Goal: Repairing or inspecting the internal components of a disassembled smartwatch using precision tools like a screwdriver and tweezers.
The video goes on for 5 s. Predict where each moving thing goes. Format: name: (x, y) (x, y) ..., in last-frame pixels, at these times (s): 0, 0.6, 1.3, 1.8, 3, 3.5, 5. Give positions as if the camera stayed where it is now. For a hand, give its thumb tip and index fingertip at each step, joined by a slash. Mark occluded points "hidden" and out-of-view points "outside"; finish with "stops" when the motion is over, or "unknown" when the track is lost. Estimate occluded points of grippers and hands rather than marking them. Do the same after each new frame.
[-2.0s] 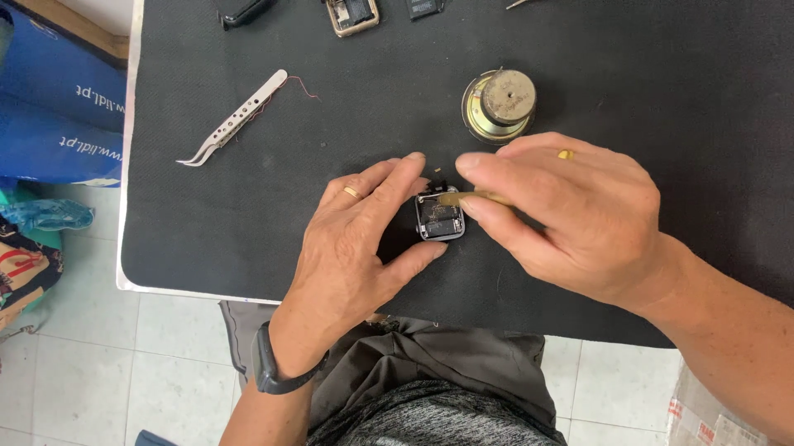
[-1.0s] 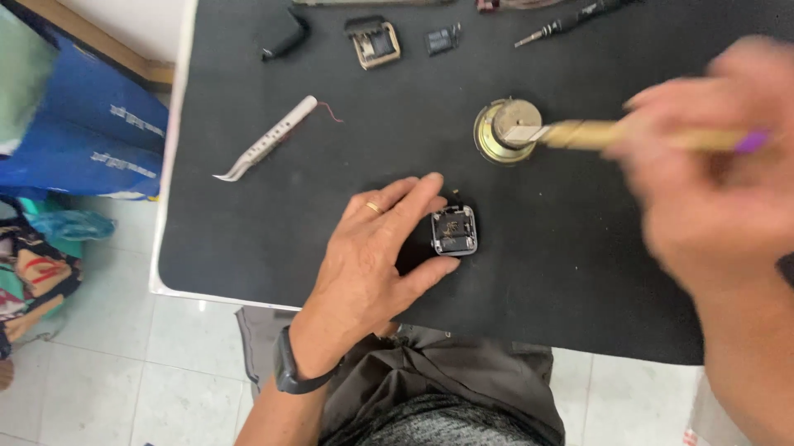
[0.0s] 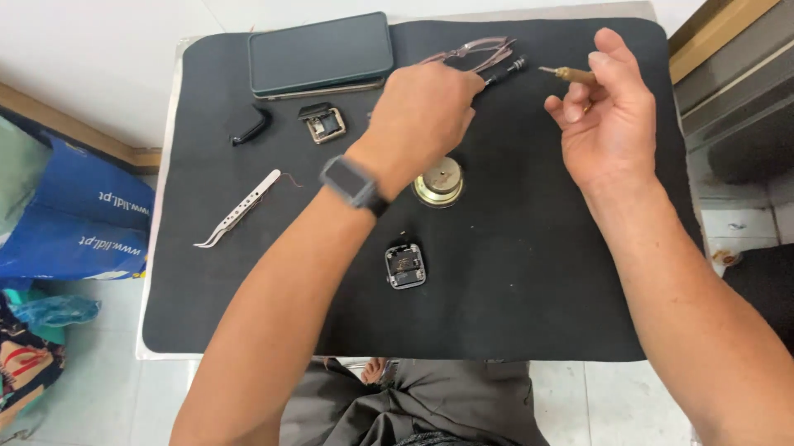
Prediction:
gold precision screwdriver with purple cap: (583, 77) (597, 69) (544, 86) (516, 96) (498, 108) (497, 109) (429, 292)
black precision screwdriver with silver rings: (489, 79) (482, 51) (305, 287) (335, 292) (341, 296) (347, 292) (364, 301)
left hand: (453, 105)/(454, 109) (443, 76)/(450, 87) (334, 284)/(332, 274) (364, 286)/(357, 275) (366, 287)/(359, 277) (370, 285)/(364, 272) (387, 304)/(380, 286)
right hand: (594, 62)/(595, 31) (616, 57)/outside (551, 74)/(559, 78) (534, 94)/(536, 87) (531, 111)/(532, 98) (527, 112)/(530, 100) (429, 296)/(379, 245)

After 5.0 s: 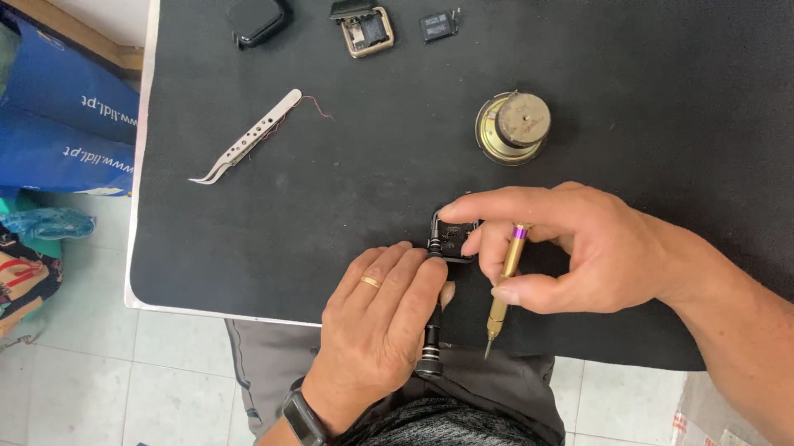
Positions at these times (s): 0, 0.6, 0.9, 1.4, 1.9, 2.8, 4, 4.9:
gold precision screwdriver with purple cap: (505, 282) (503, 286) (498, 288) (497, 289) (496, 291) (496, 290) (623, 13) (621, 62)
right hand: (498, 283)/(446, 213) (495, 285)/(446, 214) (490, 287)/(443, 219) (488, 289)/(437, 224) (489, 290)/(435, 224) (486, 290)/(440, 221) outside/(666, 22) (622, 49)/outside

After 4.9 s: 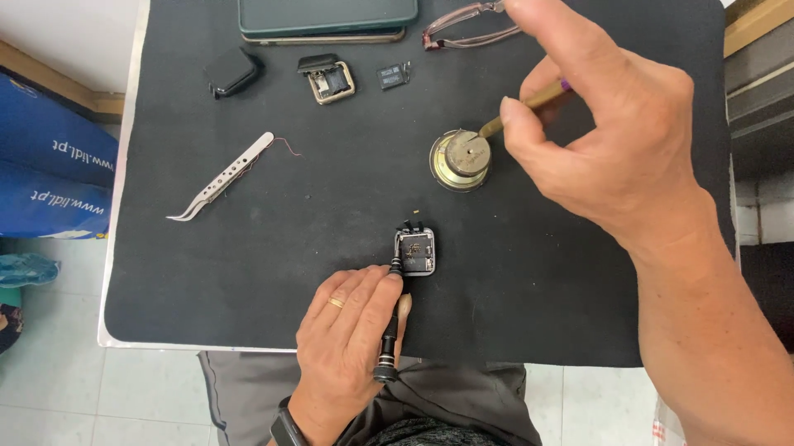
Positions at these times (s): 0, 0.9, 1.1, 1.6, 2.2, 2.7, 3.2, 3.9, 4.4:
gold precision screwdriver with purple cap: (527, 105) (525, 107) (524, 106) (526, 106) (447, 205) (414, 211) stops
right hand: (530, 95)/(512, 12) (524, 96)/(500, 14) (524, 94)/(501, 15) (527, 93)/(505, 15) (447, 181)/(403, 142) (412, 184)/(362, 164) (412, 188)/(362, 164) stops

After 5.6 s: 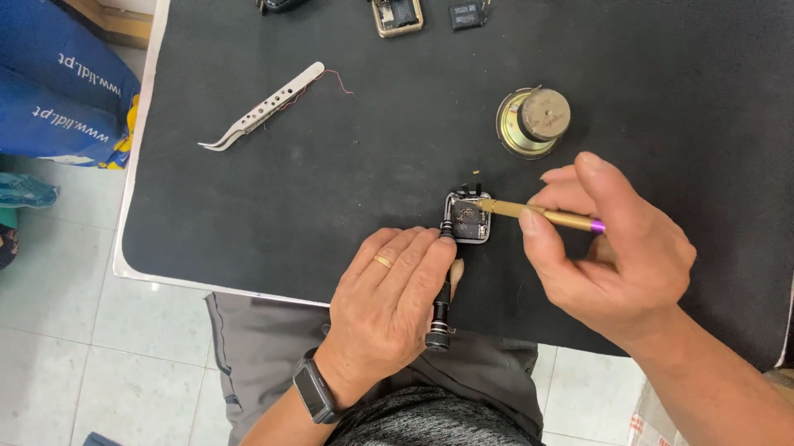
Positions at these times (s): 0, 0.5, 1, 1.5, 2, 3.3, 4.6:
gold precision screwdriver with purple cap: (533, 213) (530, 214) (528, 214) (527, 218) (524, 219) (563, 228) (585, 232)
right hand: (534, 197)/(585, 160) (530, 198)/(579, 160) (533, 197)/(577, 161) (530, 205)/(570, 170) (529, 209)/(565, 178) (561, 224)/(636, 192) (578, 232)/(680, 196)

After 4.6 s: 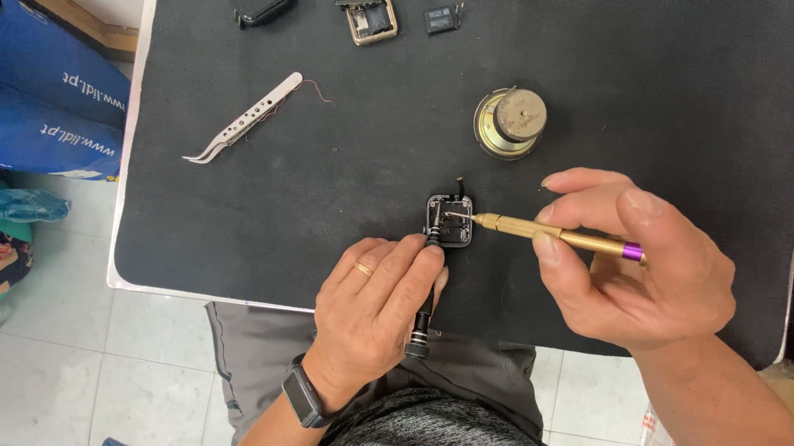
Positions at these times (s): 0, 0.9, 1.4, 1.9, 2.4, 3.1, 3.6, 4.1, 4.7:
gold precision screwdriver with purple cap: (552, 234) (504, 219) (505, 217) (504, 216) (503, 220) (511, 209) stops
right hand: (551, 233)/(635, 197) (505, 211)/(527, 185) (503, 207)/(525, 187) (501, 208)/(523, 185) (501, 211)/(522, 187) (510, 198)/(542, 155) (510, 191)/(545, 147) (511, 189)/(541, 147) (511, 194)/(539, 157)

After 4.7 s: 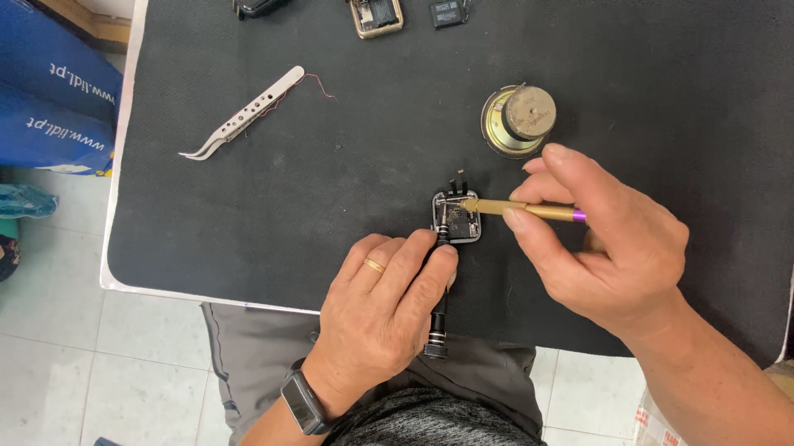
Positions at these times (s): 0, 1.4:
right hand: (519, 193)/(551, 155) (513, 203)/(536, 171)

